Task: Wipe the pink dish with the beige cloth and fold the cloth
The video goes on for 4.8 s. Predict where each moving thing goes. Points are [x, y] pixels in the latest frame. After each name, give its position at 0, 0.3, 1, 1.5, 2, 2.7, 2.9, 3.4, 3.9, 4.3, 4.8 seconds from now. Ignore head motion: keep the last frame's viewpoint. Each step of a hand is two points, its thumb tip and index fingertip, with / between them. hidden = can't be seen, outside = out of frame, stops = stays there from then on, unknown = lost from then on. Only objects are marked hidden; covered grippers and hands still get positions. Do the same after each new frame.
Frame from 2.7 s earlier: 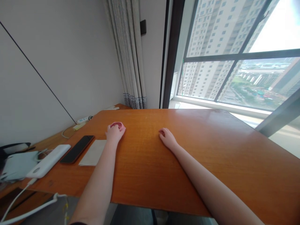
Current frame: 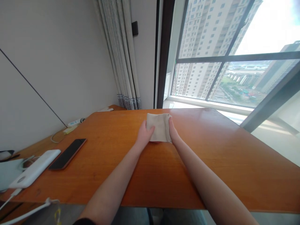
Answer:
pink dish: [154, 136] [153, 138] [154, 130] [149, 124] [149, 126] [147, 123] [145, 125] [146, 124] [147, 123] [150, 123] [151, 121]
beige cloth: [159, 128] [158, 123] [150, 135] [149, 132] [149, 135] [150, 135] [146, 139] [145, 137] [147, 136] [151, 139] [150, 137]
left hand: [153, 126]/[150, 122] [144, 127]/[144, 125] [148, 133]/[147, 130] [147, 129]/[145, 130] [147, 126]/[145, 126] [146, 127]/[142, 125] [144, 128]/[141, 122] [144, 126]/[141, 123] [144, 125]/[142, 124] [148, 127]/[145, 124] [148, 127]/[147, 125]
right hand: [167, 118]/[155, 121] [164, 123]/[161, 120] [152, 142]/[150, 136] [148, 136]/[147, 135] [152, 136]/[150, 135] [148, 135]/[147, 134] [148, 136]/[146, 135] [147, 138]/[144, 135] [147, 136]/[145, 133] [149, 135]/[146, 131] [149, 134]/[147, 131]

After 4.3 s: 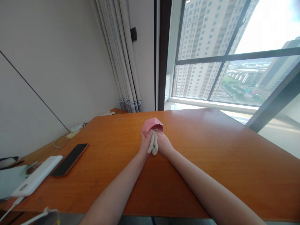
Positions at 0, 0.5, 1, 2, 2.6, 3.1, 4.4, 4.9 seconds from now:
pink dish: [152, 126] [153, 124] [151, 126] [149, 128] [146, 128] [141, 124] [152, 143] [149, 137]
beige cloth: [153, 142] [152, 140] [149, 141] [151, 142] [161, 134] [143, 139] [155, 131] [161, 127]
left hand: [150, 129]/[147, 127] [150, 129]/[148, 128] [148, 128]/[146, 128] [145, 128]/[144, 129] [142, 127]/[142, 129] [144, 127]/[154, 129] [149, 130]/[152, 129] unknown
right hand: [151, 138]/[148, 134] [151, 137]/[150, 133] [150, 139]/[148, 135] [150, 140]/[150, 140] [160, 131]/[157, 125] [148, 144]/[143, 134] [156, 132]/[155, 124] [161, 128]/[158, 125]

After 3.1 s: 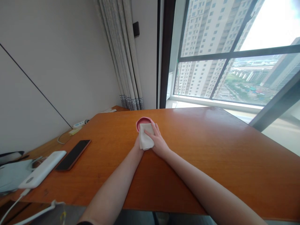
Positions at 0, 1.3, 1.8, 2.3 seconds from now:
pink dish: [143, 122] [154, 140] [152, 134] [149, 129]
beige cloth: [146, 136] [158, 129] [164, 125] [158, 128]
right hand: [151, 142]/[145, 131] [159, 130]/[158, 122] [164, 126]/[161, 123] [158, 131]/[157, 126]

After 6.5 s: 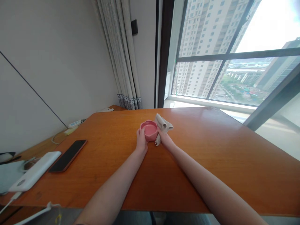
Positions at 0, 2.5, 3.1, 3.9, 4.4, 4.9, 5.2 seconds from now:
pink dish: [149, 131] [152, 131] [154, 132] [154, 131] [151, 128] [149, 129] [157, 134]
left hand: [145, 128]/[145, 127] [145, 125]/[148, 123] [148, 126]/[151, 127] [149, 128]/[148, 126] [146, 127]/[145, 126] [146, 129]/[145, 129] [152, 130]/[153, 130]

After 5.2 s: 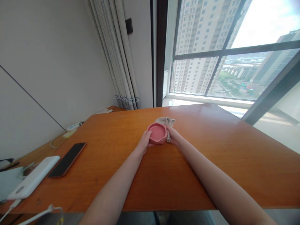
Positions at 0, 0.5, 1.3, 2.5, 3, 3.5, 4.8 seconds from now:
pink dish: [157, 133] [156, 132] hidden [161, 126] [206, 125] hidden [207, 126]
beige cloth: [165, 123] [166, 123] [161, 129] [162, 143] [163, 139] [153, 135] [158, 139]
right hand: [162, 125]/[159, 126] [163, 124]/[159, 124] [157, 127]/[154, 125] [166, 123]/[164, 119] [216, 123]/[212, 122] unknown

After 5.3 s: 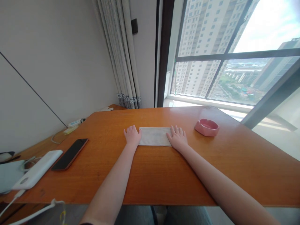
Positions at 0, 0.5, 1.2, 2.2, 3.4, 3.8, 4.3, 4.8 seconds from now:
beige cloth: [156, 136] [158, 137] [147, 134] [150, 136] [172, 140] [177, 141] [238, 156] [243, 157]
left hand: [141, 130]/[136, 128] [143, 137]/[139, 136] [129, 134]/[128, 128] [158, 140]/[159, 139] unknown
right hand: [167, 134]/[171, 127] [168, 137]/[168, 131] [163, 140]/[163, 133] [161, 139]/[159, 136] [156, 139]/[155, 129] [168, 144]/[166, 135] [231, 155]/[222, 148] [165, 139]/[166, 131]

